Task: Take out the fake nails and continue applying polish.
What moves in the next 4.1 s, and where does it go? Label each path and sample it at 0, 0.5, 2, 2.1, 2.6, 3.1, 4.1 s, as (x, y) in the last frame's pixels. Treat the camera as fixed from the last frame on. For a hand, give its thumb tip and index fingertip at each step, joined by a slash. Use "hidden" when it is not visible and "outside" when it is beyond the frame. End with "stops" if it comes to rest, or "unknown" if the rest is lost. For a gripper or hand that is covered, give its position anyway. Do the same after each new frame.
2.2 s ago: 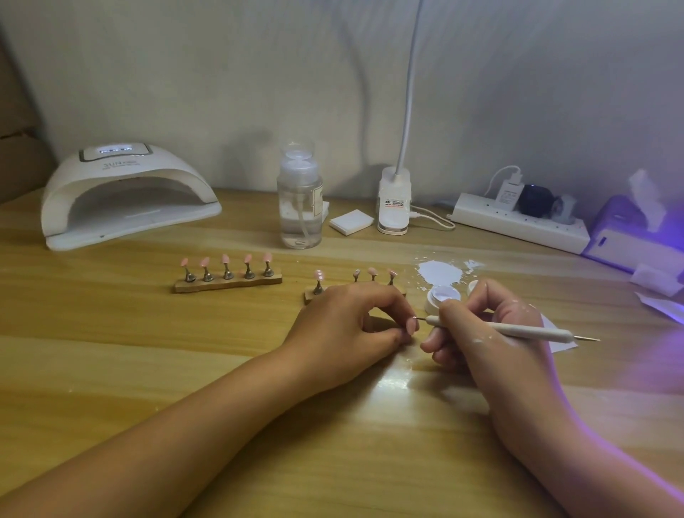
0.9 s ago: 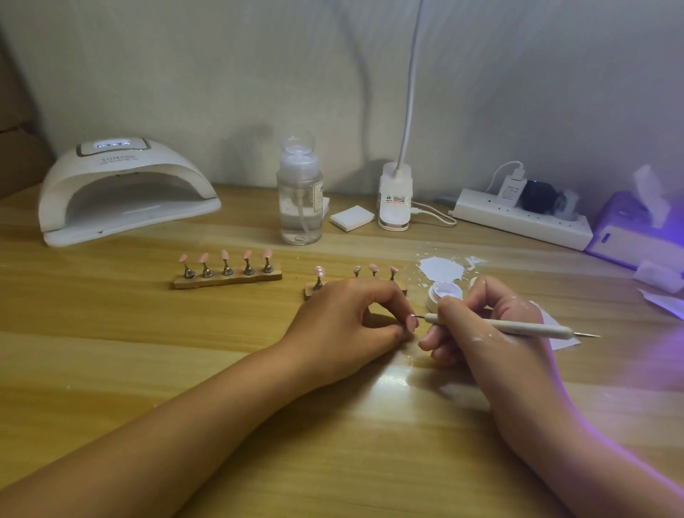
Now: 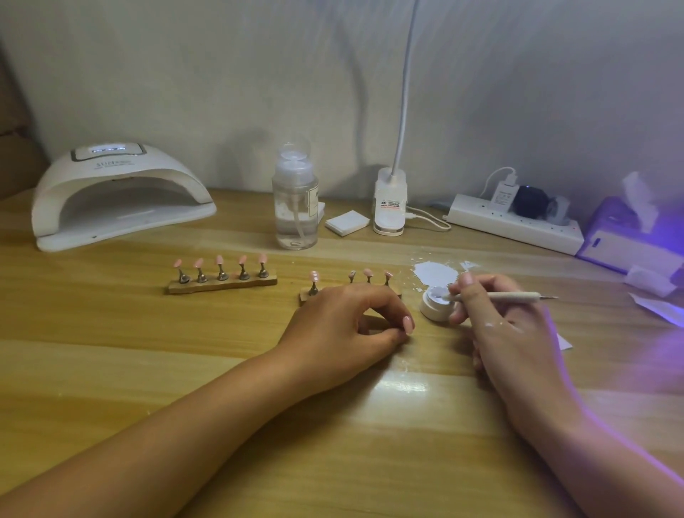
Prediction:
white dotting tool: (498, 297) (522, 292) (498, 331) (499, 331) (537, 329) (503, 316) (497, 333)
right hand: (467, 270)/(454, 291) (491, 257)/(477, 280) (436, 310)/(456, 326) (435, 309)/(455, 325) (465, 285)/(491, 306) (451, 277)/(475, 302) (430, 314)/(453, 328)

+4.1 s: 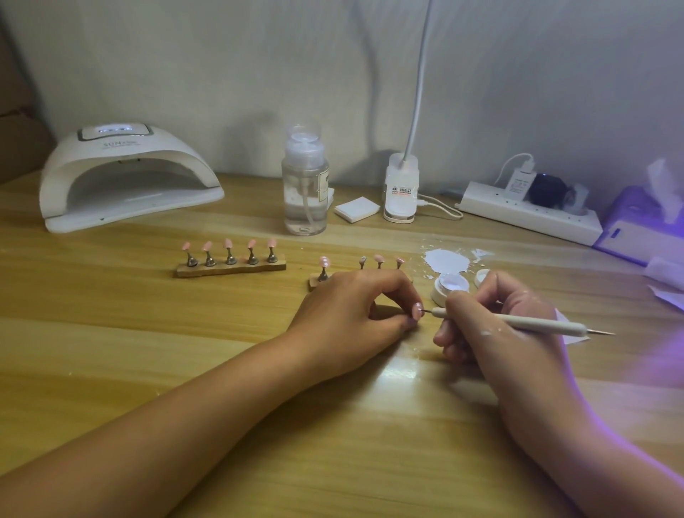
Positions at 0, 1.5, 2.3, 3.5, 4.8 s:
white dotting tool: (515, 321) (517, 321) (517, 321) (520, 277) (515, 317)
right hand: (444, 301)/(469, 316) (445, 296)/(470, 317) (447, 300)/(470, 317) (474, 260)/(463, 274) (447, 294)/(470, 311)

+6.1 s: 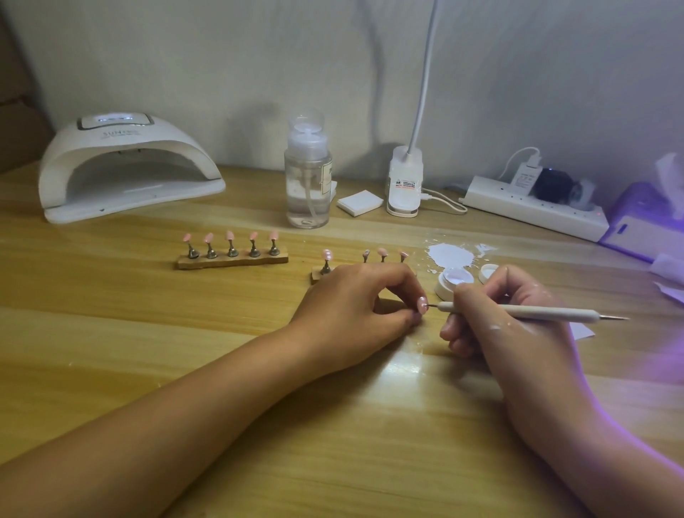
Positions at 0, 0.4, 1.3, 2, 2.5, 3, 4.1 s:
white dotting tool: (525, 312) (529, 312) (525, 312) (523, 312) (523, 313) (523, 313) (558, 311)
pink fake nail on metal stand: (422, 304) (422, 305) (422, 305) (422, 304) (422, 305) (422, 305) (359, 207)
left hand: (419, 314)/(428, 311) (420, 313)/(428, 312) (421, 314)/(429, 312) (419, 314)/(427, 312) (421, 314)/(429, 312) (419, 315)/(428, 311) (365, 220)/(361, 218)
right hand: (450, 285)/(477, 310) (457, 296)/(483, 317) (451, 292)/(480, 314) (449, 295)/(477, 314) (450, 299)/(478, 316) (449, 295)/(478, 315) (491, 266)/(513, 306)

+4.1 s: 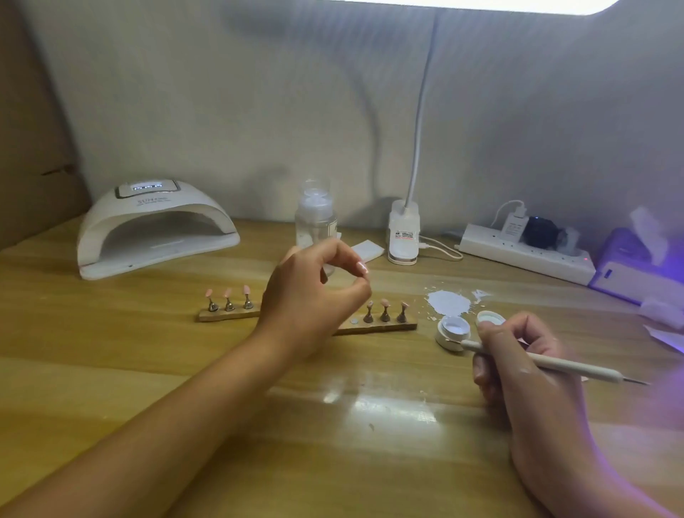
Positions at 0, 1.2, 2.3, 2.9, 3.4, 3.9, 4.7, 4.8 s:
white dotting tool: (543, 361) (538, 362) (412, 321) (414, 352) (474, 365) (470, 361) (513, 323) (511, 323)
pink fake nail on metal stand: (362, 269) (354, 303) stops
pink fake nail on metal stand: (385, 309) (385, 309) (388, 318) (389, 325) (430, 340) (432, 333) (422, 336) (423, 337)
left hand: (367, 277)/(364, 276) (350, 325)/(334, 311) (343, 320)/(339, 300) (342, 316)/(334, 301) (360, 297)/(354, 258) (431, 347)/(449, 326) (414, 346)/(428, 346) (414, 348)/(425, 345)
right hand: (482, 318)/(502, 357) (474, 323)/(496, 361) (391, 323)/(387, 289) (391, 330)/(397, 313) (426, 349)/(455, 314) (428, 337)/(458, 314) (479, 310)/(490, 326) (477, 310)/(488, 326)

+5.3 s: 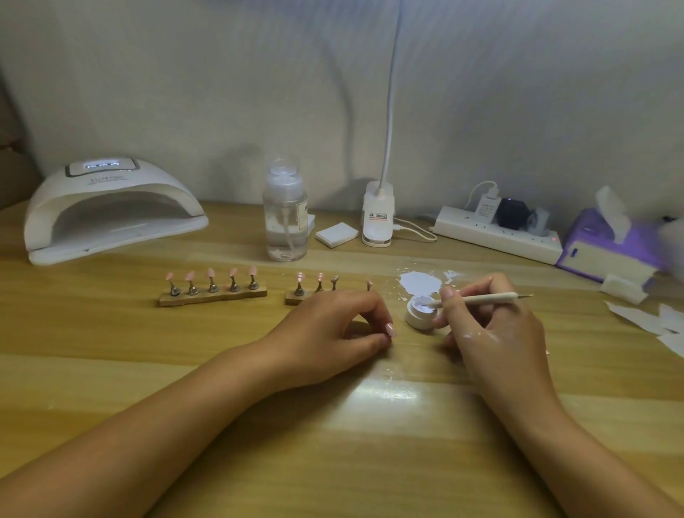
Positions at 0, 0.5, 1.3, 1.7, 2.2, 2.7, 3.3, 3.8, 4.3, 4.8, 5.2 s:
white dotting tool: (476, 300) (511, 315) (483, 330) (481, 332) (486, 332) (480, 333) stops
right hand: (445, 284)/(455, 302) (454, 275)/(467, 290) (420, 306)/(445, 328) (417, 307)/(445, 329) (422, 306)/(441, 318) (419, 309)/(439, 329) stops

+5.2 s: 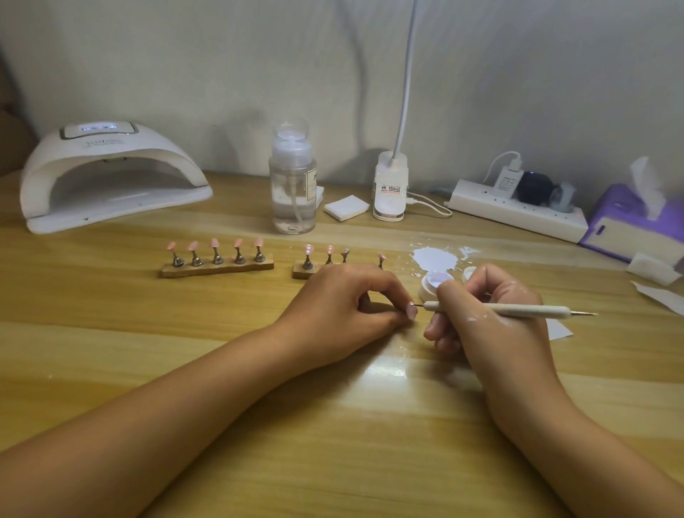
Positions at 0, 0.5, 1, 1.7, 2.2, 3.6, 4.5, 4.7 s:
white dotting tool: (502, 310) (540, 274) (507, 276) (509, 313) (503, 311) (500, 312) (555, 302) (527, 274)
right hand: (437, 284)/(457, 308) (492, 245)/(471, 264) (468, 255)/(447, 279) (437, 288)/(460, 309) (428, 288)/(454, 310) (429, 289)/(450, 310) (486, 238)/(497, 260) (492, 246)/(467, 273)

